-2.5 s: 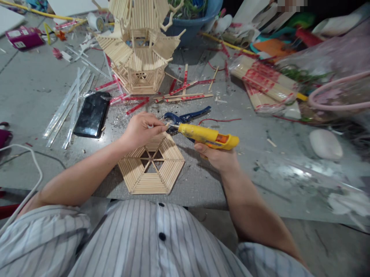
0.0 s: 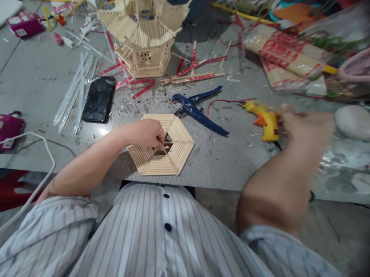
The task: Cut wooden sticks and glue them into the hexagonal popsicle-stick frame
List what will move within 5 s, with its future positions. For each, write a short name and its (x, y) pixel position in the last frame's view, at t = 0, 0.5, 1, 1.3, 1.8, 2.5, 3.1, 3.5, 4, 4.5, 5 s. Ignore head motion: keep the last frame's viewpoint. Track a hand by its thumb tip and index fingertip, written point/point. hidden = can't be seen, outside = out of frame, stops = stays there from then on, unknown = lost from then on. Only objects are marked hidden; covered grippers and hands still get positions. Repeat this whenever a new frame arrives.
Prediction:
right hand: (279, 111)/(280, 121) (238, 103)/(237, 107) (225, 109)/(225, 113) stops

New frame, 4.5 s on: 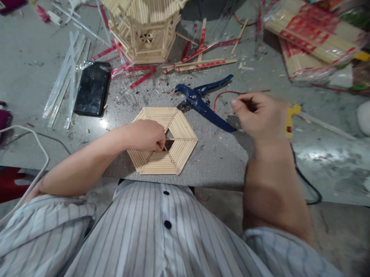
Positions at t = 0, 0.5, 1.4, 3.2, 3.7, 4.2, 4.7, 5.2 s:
thin wooden stick: (239, 38) (239, 38) (239, 38) (239, 29) (227, 33) (207, 40) (187, 80) (187, 80)
long wooden stick: (187, 39) (187, 39) (187, 39) hidden hidden hidden hidden outside
left hand: (157, 149)/(159, 152) (158, 149)/(159, 151) (158, 149)/(158, 152) (161, 102)/(152, 117) (159, 107)/(151, 117) (159, 106)/(153, 114) (156, 105)/(153, 110) (153, 102)/(154, 105)
right hand: (232, 103)/(229, 106) (232, 103)/(229, 106) (232, 103)/(229, 106) (225, 49)/(231, 43) (223, 27)/(230, 19) (224, 17)/(224, 27) (182, 37)/(179, 36) outside

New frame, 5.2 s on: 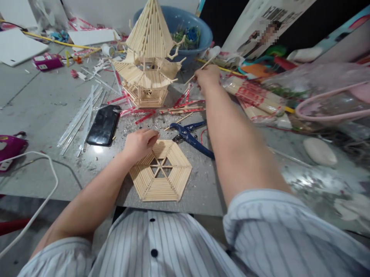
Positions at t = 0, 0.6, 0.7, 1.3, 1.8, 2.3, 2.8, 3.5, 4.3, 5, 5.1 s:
blue cutting pliers: (188, 135) (188, 135) (188, 135) (188, 135) (188, 135) (192, 137) (214, 117) (225, 125) (211, 128) (207, 129) (208, 130)
long wooden stick: (201, 69) (193, 130) (191, 129) (179, 119) (177, 123) (176, 123) (174, 116) (178, 102) (179, 149) (182, 139) (183, 140)
left hand: (156, 136)/(156, 138) (174, 149)/(172, 151) (173, 150)/(170, 153) (164, 140)/(162, 145) (166, 142)/(163, 147) (166, 142)/(162, 146) (161, 136)/(159, 140) (172, 134)/(169, 141) (168, 165)/(159, 165) (165, 151)/(160, 155) (166, 152)/(162, 156)
right hand: (190, 67)/(187, 75) (179, 145)/(178, 142) (177, 145)/(176, 143) (168, 156)/(166, 148) (169, 152)/(167, 147) (194, 145)/(195, 139) (203, 127)/(210, 123) (210, 134)/(204, 128) (198, 135)/(190, 137) (200, 135)/(192, 136) (201, 136)/(194, 135)

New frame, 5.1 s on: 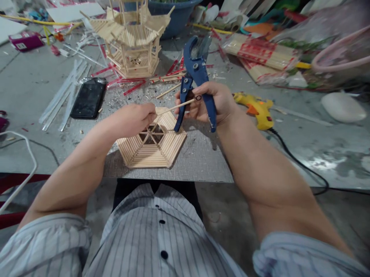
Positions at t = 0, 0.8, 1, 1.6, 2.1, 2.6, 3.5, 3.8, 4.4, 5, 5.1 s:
blue cutting pliers: (196, 73) (216, 63) (218, 62) stops
long wooden stick: (175, 107) (176, 109) (178, 111) (177, 119) stops
left hand: (153, 117)/(150, 124) (163, 125)/(156, 131) (164, 127)/(157, 133) (163, 131)/(157, 135) (165, 133)/(156, 135) (163, 131)/(154, 136) (161, 129)/(155, 135) stops
right hand: (192, 93)/(183, 92) (208, 80)/(196, 83) (209, 80)/(198, 82) (207, 82)/(194, 83) stops

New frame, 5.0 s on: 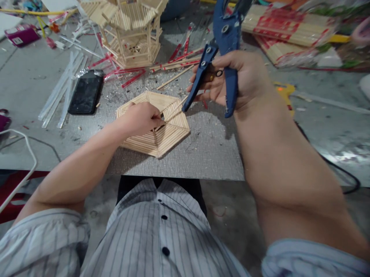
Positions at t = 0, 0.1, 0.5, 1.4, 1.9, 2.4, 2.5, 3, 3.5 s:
blue cutting pliers: (227, 37) (227, 37) (228, 36) (244, 29) (178, 78) (170, 87) (170, 88) (166, 87) (164, 86)
long wooden stick: (176, 109) (176, 110) (176, 111) (167, 73) (166, 43) (177, 50) (177, 51) (176, 45) (173, 47)
left hand: (161, 121)/(156, 126) (161, 122)/(156, 126) (160, 123)/(156, 129) (156, 101)/(154, 110) (148, 77)/(147, 92) (152, 85)/(148, 99) (152, 84)/(149, 98) (158, 83)/(146, 98) (150, 81)/(147, 94)
right hand: (211, 67)/(197, 70) (212, 66)/(197, 70) (212, 66)/(198, 70) (212, 61)/(214, 56) (180, 103)/(176, 77) (174, 109)/(166, 85) (174, 110)/(166, 86) (176, 108)/(168, 93) (175, 106)/(173, 101)

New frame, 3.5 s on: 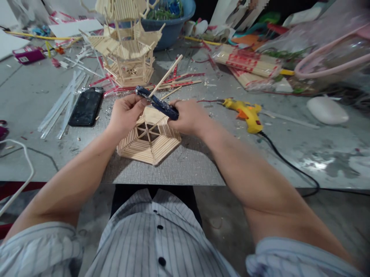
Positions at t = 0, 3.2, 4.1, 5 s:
blue cutting pliers: (159, 104) (251, 95) (187, 102) (188, 106)
left hand: (148, 100)/(145, 111) (143, 111)/(140, 117) (157, 134)/(154, 138) (158, 136)/(153, 142)
right hand: (168, 121)/(166, 116) (244, 111)/(266, 104) (181, 114)/(196, 100) (182, 117)/(193, 105)

